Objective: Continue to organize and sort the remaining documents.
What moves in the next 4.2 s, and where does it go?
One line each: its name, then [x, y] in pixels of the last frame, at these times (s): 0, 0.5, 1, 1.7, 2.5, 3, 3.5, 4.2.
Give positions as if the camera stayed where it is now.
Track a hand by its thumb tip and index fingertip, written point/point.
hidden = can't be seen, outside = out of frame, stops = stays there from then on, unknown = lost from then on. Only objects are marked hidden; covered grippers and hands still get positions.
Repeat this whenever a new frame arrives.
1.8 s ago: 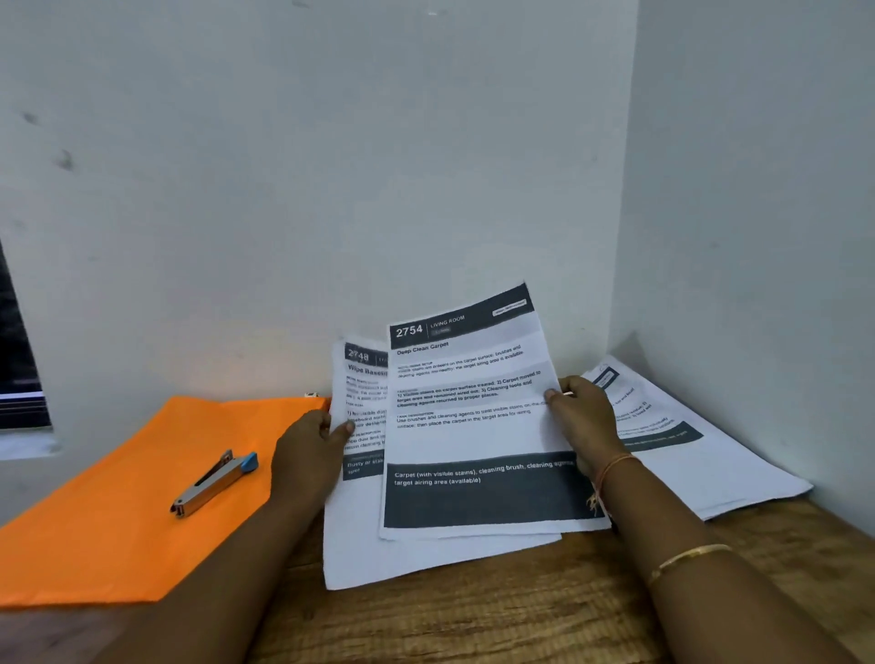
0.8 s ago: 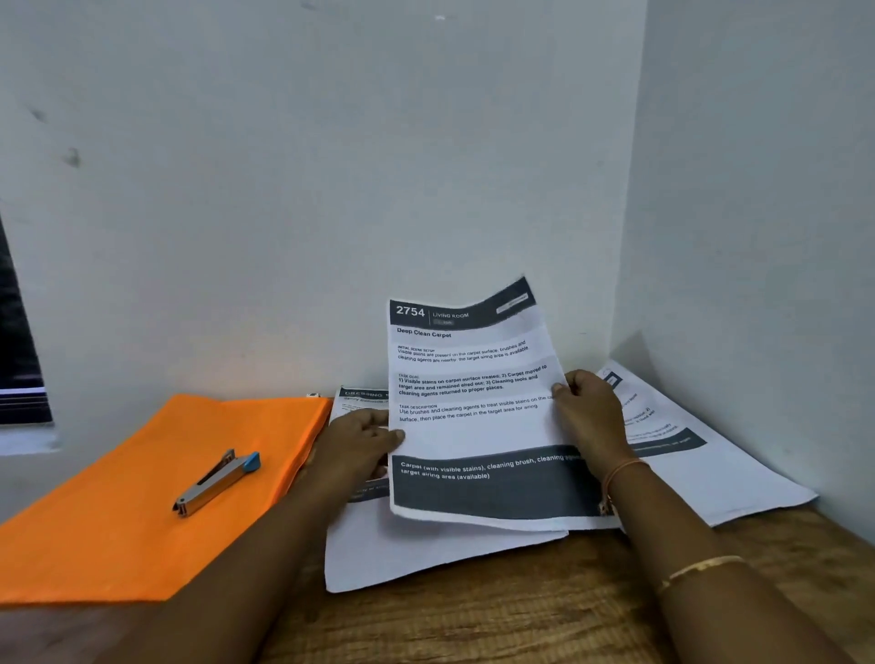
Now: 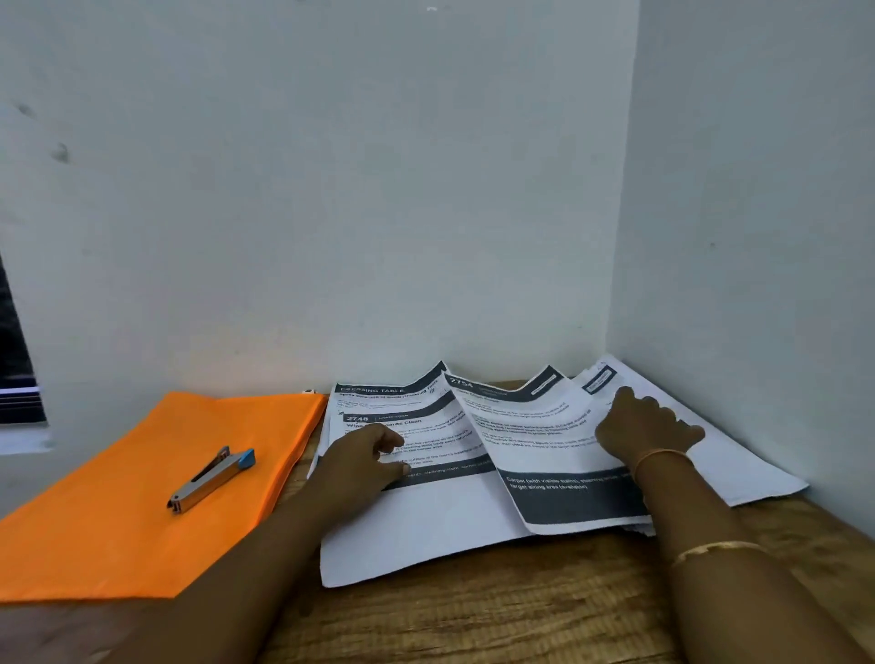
printed sheet 2754 'Deep Clean Carpet': [554, 445] [580, 449] [642, 439] [656, 439] stops
printed sheet 2748 'Wipe Baseboards Clean': [427, 476] [427, 476] [427, 476] [427, 446] [439, 410] [472, 418] [553, 450] [583, 453]
left hand: [409, 460]/[403, 434] [410, 465]/[398, 438] [410, 468]/[390, 437] [342, 409]/[353, 388] [348, 393]/[350, 373] [387, 412]/[390, 388] [455, 454]/[453, 416] [529, 474]/[522, 459]
right hand: [614, 420]/[621, 398] [471, 438]/[478, 423] [541, 432]/[548, 409] [502, 422]/[505, 433] [521, 387]/[526, 394] [560, 375]/[558, 379] [625, 418]/[622, 415] [658, 419]/[680, 410]

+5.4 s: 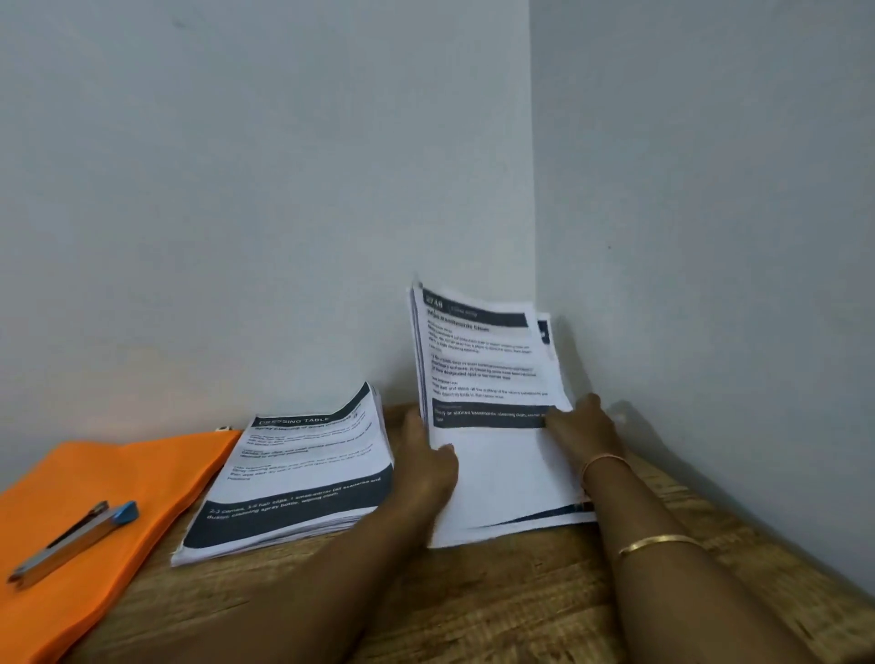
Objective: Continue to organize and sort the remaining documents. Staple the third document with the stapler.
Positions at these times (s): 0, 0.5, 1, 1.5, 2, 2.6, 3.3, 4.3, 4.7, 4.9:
printed sheet 2748 'Wipe Baseboards Clean': [492, 408] [328, 381] [316, 388] [317, 391] [342, 489] [309, 563] [308, 580] [316, 587] stops
stack of printed sheets: [503, 418] [280, 390] [249, 395] [251, 403] [290, 510] [271, 585] [267, 615] [265, 607] [264, 604] [258, 608]
left hand: [446, 436]/[435, 399] [268, 428]/[242, 392] [281, 410]/[278, 403] [275, 434]/[276, 427] [291, 501]/[305, 483] [253, 508]/[229, 469] [349, 499]/[357, 494] [326, 482]/[339, 461] [323, 477]/[344, 469] [340, 472]/[343, 474]
right hand: [553, 410]/[570, 405] [423, 369]/[425, 369] [429, 369]/[402, 373] [420, 392]/[404, 408] [418, 435]/[405, 434] [376, 489]/[378, 501] [395, 446]/[396, 452] [416, 440]/[396, 419] [414, 445]/[391, 428] [397, 441]/[382, 427]

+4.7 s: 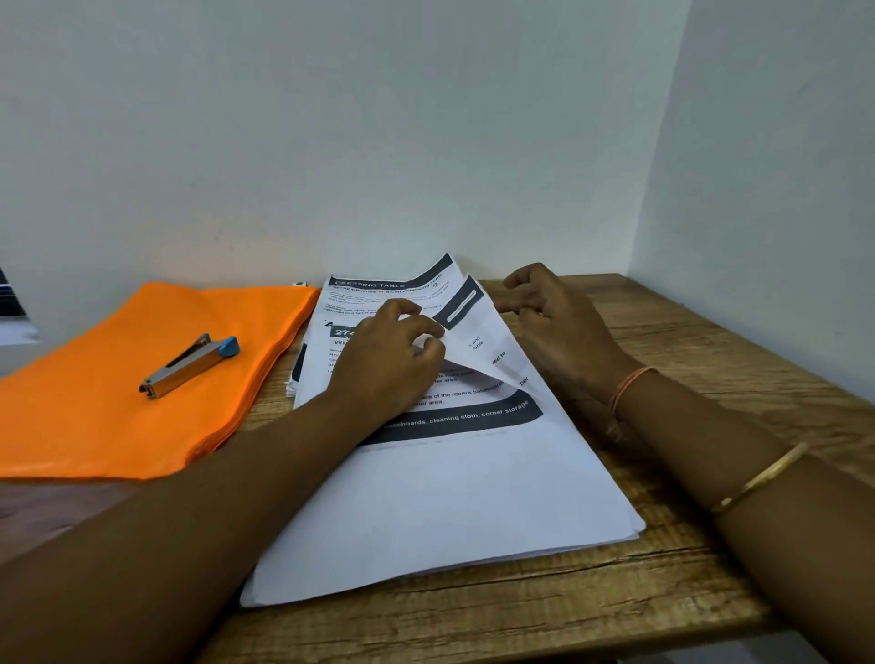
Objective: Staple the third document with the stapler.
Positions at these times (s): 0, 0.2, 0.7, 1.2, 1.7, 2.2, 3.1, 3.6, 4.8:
left hand: [430, 333]/[446, 328] [449, 329]/[444, 333] [440, 332]/[423, 250] [439, 339]/[428, 282] [442, 346]/[426, 284] [412, 325]/[427, 313] [419, 333]/[430, 318] [419, 332]/[430, 316] [423, 322]/[433, 313]
right hand: [529, 309]/[503, 290] [512, 303]/[494, 287] [484, 326]/[467, 335] [473, 325]/[460, 309] [477, 323]/[467, 298] [517, 326]/[486, 331] [502, 330]/[480, 301] [506, 332]/[483, 291] [527, 316]/[503, 249]

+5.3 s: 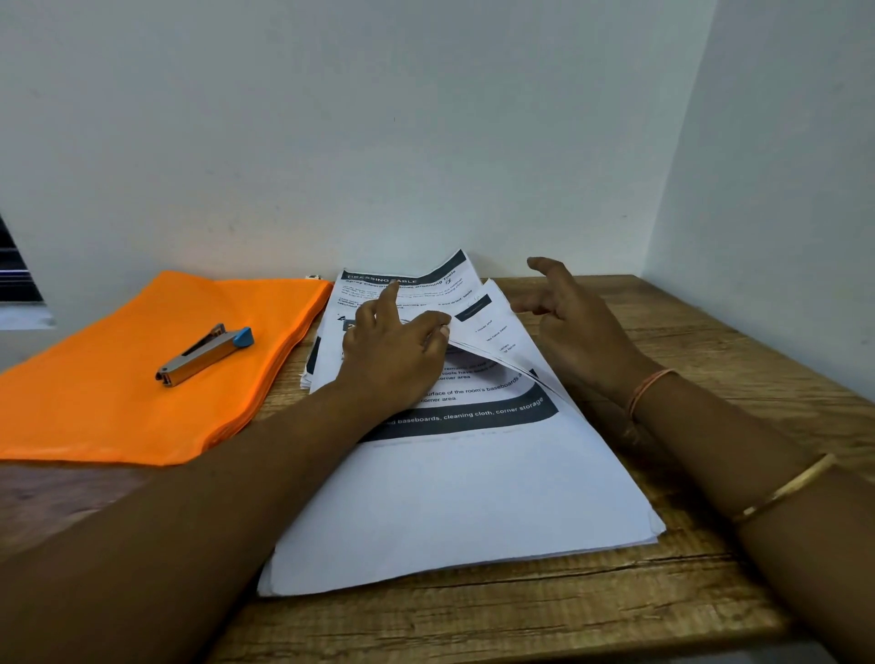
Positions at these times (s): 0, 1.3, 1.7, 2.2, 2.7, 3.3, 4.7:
left hand: [441, 320]/[447, 309] [443, 322]/[448, 308] [447, 330]/[426, 286] [447, 332]/[452, 309] [446, 324]/[453, 308] [459, 326]/[439, 294] [447, 322]/[453, 312]
right hand: [546, 317]/[525, 258] [536, 314]/[514, 275] [517, 327]/[487, 297] [555, 310]/[527, 278] [551, 318]/[523, 287] [519, 322]/[488, 287] [554, 314]/[521, 286]

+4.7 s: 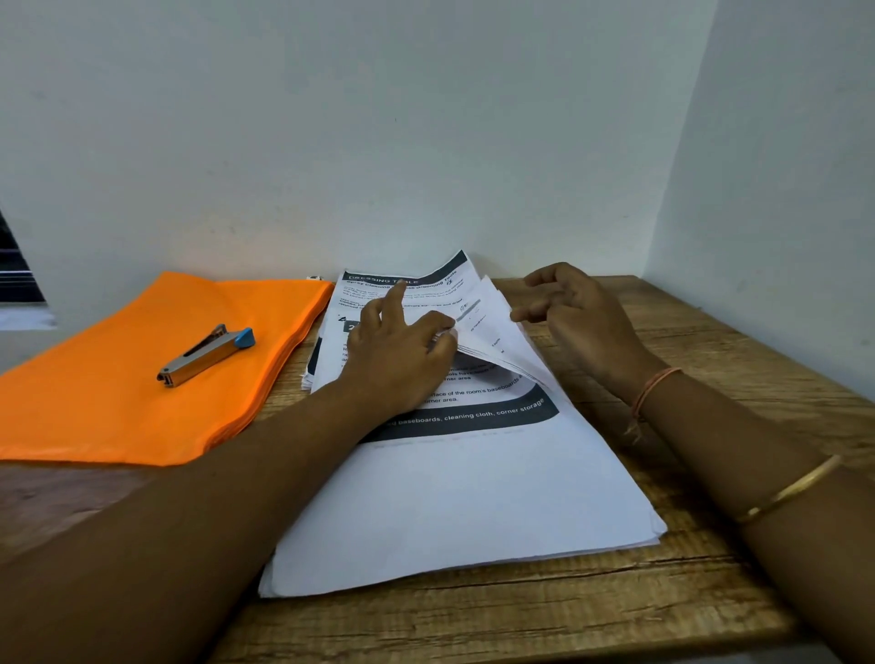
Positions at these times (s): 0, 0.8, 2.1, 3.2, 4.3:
left hand: [449, 323]/[454, 313] [460, 341]/[459, 317] [453, 328]/[461, 321] [458, 330]/[459, 322] [464, 326]/[458, 288]
right hand: [555, 315]/[522, 287] [536, 313]/[501, 292] [549, 316]/[518, 298] [544, 317]/[519, 301] [525, 319]/[499, 300]

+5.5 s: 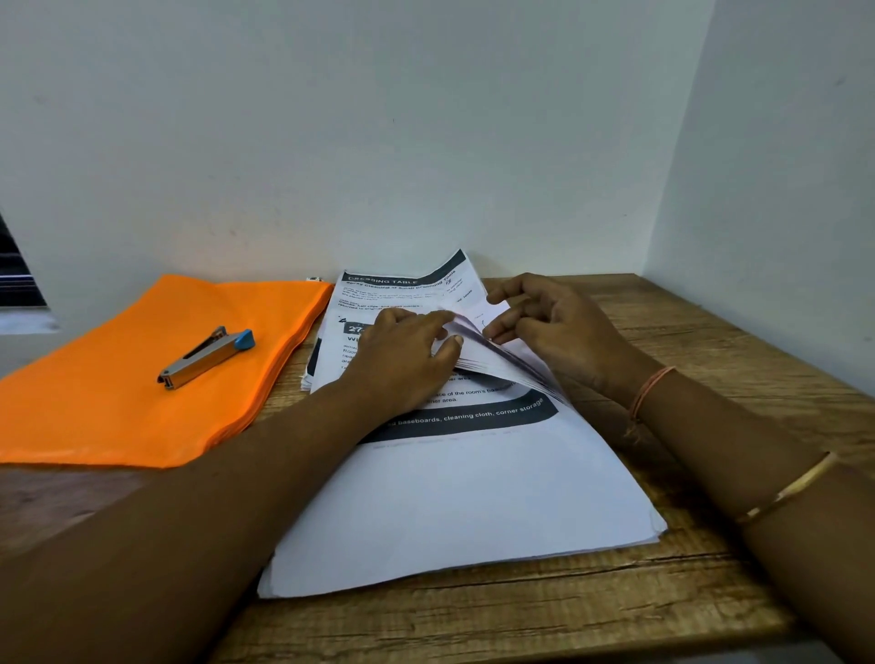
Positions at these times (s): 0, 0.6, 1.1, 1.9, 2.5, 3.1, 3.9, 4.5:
left hand: [457, 329]/[456, 301] [460, 341]/[457, 323] [460, 339]/[456, 345] [453, 326]/[442, 289] [452, 324]/[459, 318] [451, 325]/[456, 318] [457, 323]/[463, 314] [452, 320]/[452, 318]
right hand: [522, 322]/[491, 303] [529, 314]/[499, 293] [546, 314]/[518, 300] [491, 332]/[482, 301] [547, 315]/[527, 295] [542, 315]/[525, 298] [536, 314]/[511, 298] [532, 323]/[530, 307]

